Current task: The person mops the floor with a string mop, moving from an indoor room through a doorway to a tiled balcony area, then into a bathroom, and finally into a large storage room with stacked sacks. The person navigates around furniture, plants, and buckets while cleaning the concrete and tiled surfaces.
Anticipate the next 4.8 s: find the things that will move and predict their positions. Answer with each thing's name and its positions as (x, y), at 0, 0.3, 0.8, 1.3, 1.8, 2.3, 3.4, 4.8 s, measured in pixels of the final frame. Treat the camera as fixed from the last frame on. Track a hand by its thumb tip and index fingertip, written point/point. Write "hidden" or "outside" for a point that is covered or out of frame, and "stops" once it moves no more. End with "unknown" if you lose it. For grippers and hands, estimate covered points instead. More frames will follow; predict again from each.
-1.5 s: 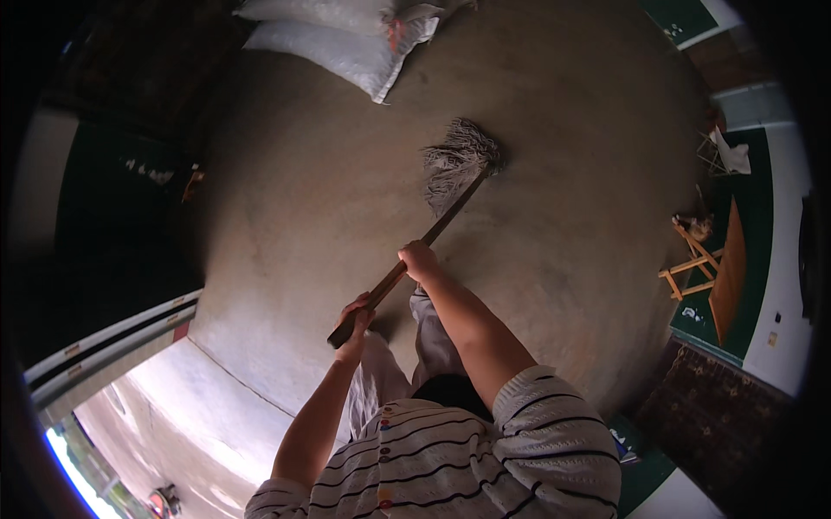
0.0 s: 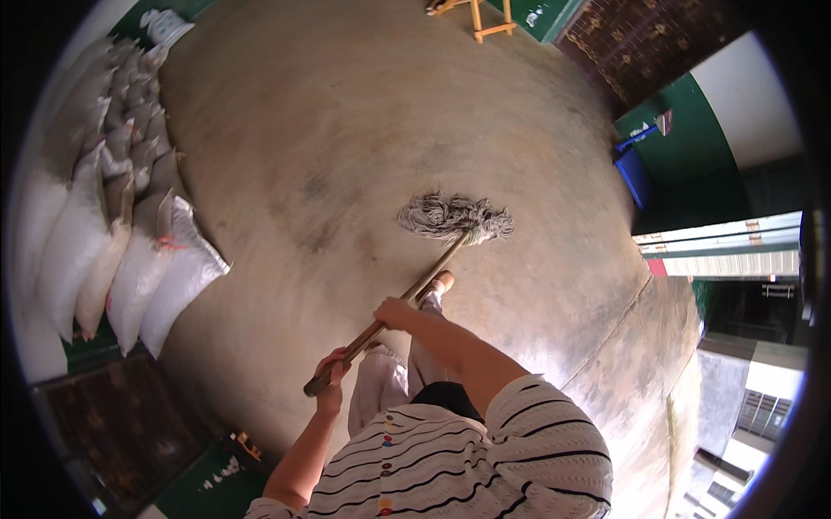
string mop with wooden handle: (441, 261) (502, 197) (575, 151) (585, 131) (599, 116) (649, 196) (715, 315) (740, 332)
left hand: (340, 364)/(341, 357) (453, 292)/(456, 270) (546, 212)/(563, 209) (574, 175)/(568, 175) (575, 153)/(568, 153) (625, 226)/(624, 224) (693, 336)/(694, 334) (727, 333)/(727, 333)
right hand: (387, 324)/(384, 319) (462, 248)/(460, 246) (556, 215)/(550, 222) (569, 173)/(569, 179) (598, 147)/(599, 151) (690, 253)/(686, 252) (732, 353)/(731, 355) (756, 344)/(755, 345)

